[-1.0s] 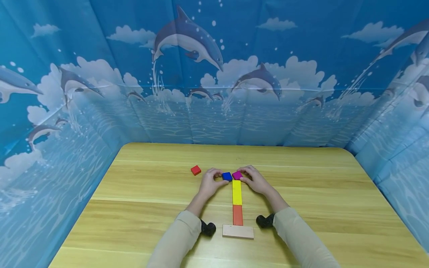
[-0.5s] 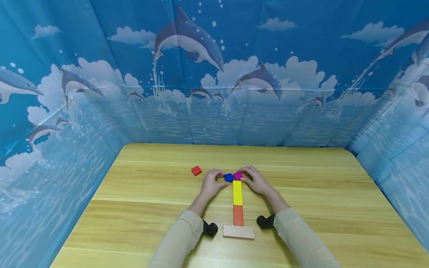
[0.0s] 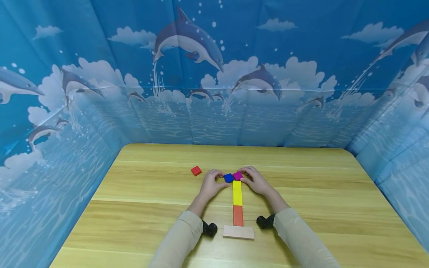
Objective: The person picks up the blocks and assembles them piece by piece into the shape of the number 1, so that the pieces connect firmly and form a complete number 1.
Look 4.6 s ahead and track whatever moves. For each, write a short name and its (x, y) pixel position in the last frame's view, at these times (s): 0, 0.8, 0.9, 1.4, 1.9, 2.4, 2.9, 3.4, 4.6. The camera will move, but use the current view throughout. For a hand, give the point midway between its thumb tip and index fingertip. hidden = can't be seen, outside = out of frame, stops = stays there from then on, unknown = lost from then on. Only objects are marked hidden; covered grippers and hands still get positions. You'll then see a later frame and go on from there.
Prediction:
left hand: (234, 179) (234, 179) (234, 179) (234, 179) (234, 178) (233, 177) (225, 172) (210, 167) (202, 171)

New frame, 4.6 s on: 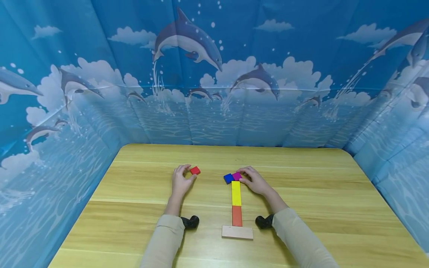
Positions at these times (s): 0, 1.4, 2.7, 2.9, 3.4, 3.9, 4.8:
red square block: (195, 171) (195, 170) (215, 176) (218, 179) (221, 182) stops
left hand: (201, 170) (202, 171) (221, 178) (225, 180) (228, 183) stops

